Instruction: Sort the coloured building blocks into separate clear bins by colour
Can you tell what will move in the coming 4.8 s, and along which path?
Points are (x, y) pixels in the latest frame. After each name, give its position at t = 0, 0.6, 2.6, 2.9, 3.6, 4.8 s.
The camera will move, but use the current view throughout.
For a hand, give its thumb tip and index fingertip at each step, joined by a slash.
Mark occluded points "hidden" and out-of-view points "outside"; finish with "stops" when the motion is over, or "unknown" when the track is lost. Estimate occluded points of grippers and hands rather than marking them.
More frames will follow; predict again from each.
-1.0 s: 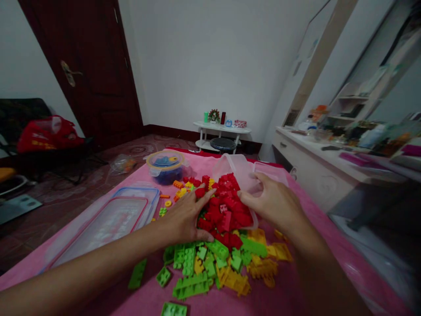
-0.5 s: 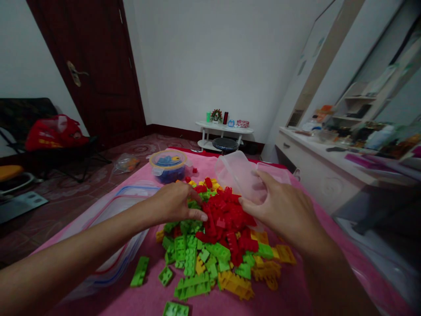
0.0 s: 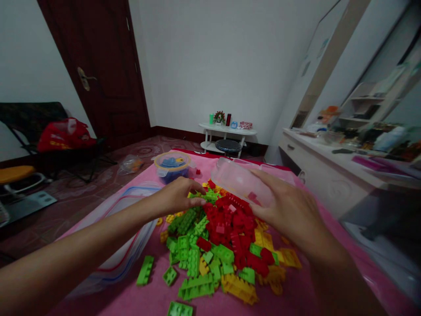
small clear square container: (241, 183) (232, 172) hidden hidden (213, 164) (210, 167)
left hand: (206, 203)/(207, 195) (218, 187)/(214, 168) unknown
right hand: (257, 198)/(249, 168) (258, 177)/(253, 159) (259, 175)/(254, 170) (261, 176)/(257, 171) (265, 177)/(259, 171) (258, 179)/(254, 175)

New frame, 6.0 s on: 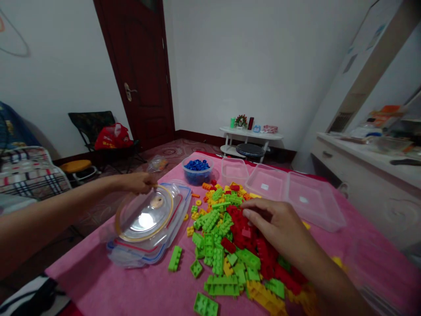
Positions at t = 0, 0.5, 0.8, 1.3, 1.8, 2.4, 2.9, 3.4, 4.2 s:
round clear container: (197, 172) (199, 170) (201, 170) (224, 156) (286, 180) (289, 195) (274, 197) (275, 196) (286, 195)
round yellow-rimmed lid: (146, 212) (154, 217) stops
left hand: (149, 189)/(150, 192) (193, 177)/(199, 167) (196, 177)/(198, 174) (223, 173)/(221, 172) (299, 218)/(293, 178) (279, 224)/(262, 188) (257, 197)/(248, 178) (245, 183)/(245, 185) (232, 176)/(239, 179)
right hand: (247, 210)/(238, 207) (250, 208)/(241, 206) (250, 207)/(241, 207) (266, 185)/(269, 173) (313, 180)/(302, 179) (311, 187)/(313, 177) (269, 201)/(280, 175) (267, 203)/(279, 171) (282, 206)/(289, 168)

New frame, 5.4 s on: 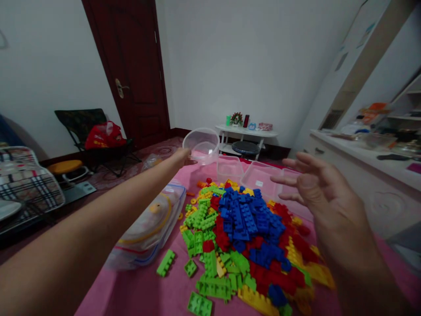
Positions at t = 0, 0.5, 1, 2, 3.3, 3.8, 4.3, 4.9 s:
round clear container: (201, 147) (200, 165) stops
large clear rectangular container: (296, 191) (296, 191) (296, 191) (296, 191) (307, 192) (302, 189) (298, 187) (297, 188)
pile of coloured building blocks: (245, 241) (245, 241) (245, 241) (245, 241) (245, 241) (245, 241) (245, 241) (254, 259)
left hand: (195, 153)/(193, 151) (190, 159)/(187, 156) (214, 169)/(215, 158) (217, 177)/(222, 180) (218, 179)/(221, 178) (216, 178)/(222, 164) (207, 175)/(216, 165) (253, 227)/(264, 215)
right hand: (299, 174)/(298, 154) (287, 175)/(291, 157) (313, 168)/(313, 158) (311, 171)/(302, 171) (278, 193)/(280, 190) unknown

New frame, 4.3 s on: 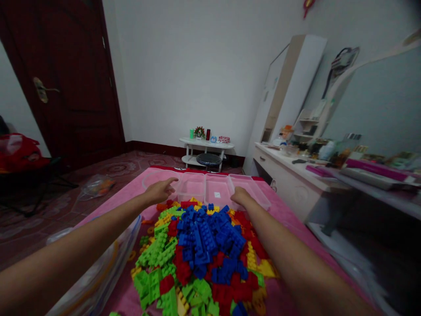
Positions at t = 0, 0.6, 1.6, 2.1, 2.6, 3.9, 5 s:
shallow clear plastic tray: hidden (298, 259) (286, 229) stops
pile of coloured building blocks: (201, 255) (210, 276) (204, 277) (202, 267) (203, 265) (208, 269) (196, 272)
left hand: (168, 194)/(178, 181) (210, 245)/(220, 229) (196, 268)/(190, 218) (174, 265)/(176, 225) (181, 265)/(179, 215) outside/(180, 266) (198, 202)/(194, 191)
right hand: (230, 192)/(233, 188) (318, 296)/(299, 265) (252, 260)/(252, 228) (241, 251)/(238, 229) (237, 235)/(233, 226) (254, 310)/(251, 244) (213, 217)/(213, 209)

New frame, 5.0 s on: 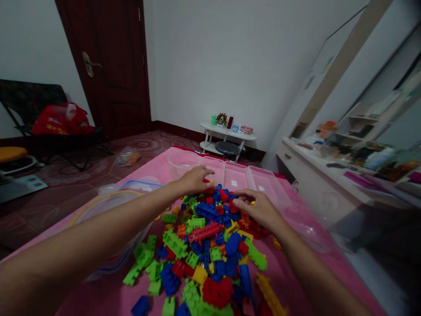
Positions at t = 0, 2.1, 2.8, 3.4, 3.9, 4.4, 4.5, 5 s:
pile of coloured building blocks: (210, 246) (207, 251) (213, 248) (209, 236) (207, 233) (216, 237) (216, 237) (212, 232)
left hand: (219, 186)/(215, 176) (207, 209)/(209, 196) outside/(206, 279) (196, 237)/(223, 204) (188, 166)/(202, 174) (197, 200)/(204, 182) (197, 202)/(203, 184) (175, 173)/(175, 176)
right hand: (233, 203)/(232, 196) (230, 206)/(224, 196) outside/(223, 309) (232, 237)/(226, 208) (234, 255)/(225, 224) outside (192, 297)/(188, 290) outside/(125, 300)

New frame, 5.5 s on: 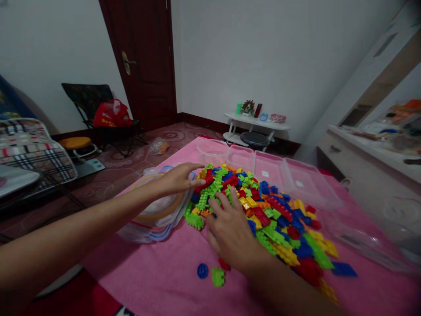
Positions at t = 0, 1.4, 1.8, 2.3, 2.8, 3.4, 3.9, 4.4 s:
pile of coloured building blocks: (257, 215) (255, 222) (250, 221) (258, 232) (253, 226) (253, 225) (248, 220) (246, 220)
left hand: (206, 183)/(206, 167) (315, 256)/(305, 220) (310, 243)/(295, 211) (301, 240)/(285, 201) (271, 219)/(262, 192) (270, 220)/(262, 191) (272, 220)/(262, 190) (271, 216)/(261, 190)
right hand: (204, 229)/(206, 221) (325, 264)/(328, 239) (297, 233)/(307, 216) (304, 252)/(308, 220) (274, 240)/(274, 212) (291, 211)/(281, 196) (254, 172)/(251, 163) (252, 171)/(248, 169)

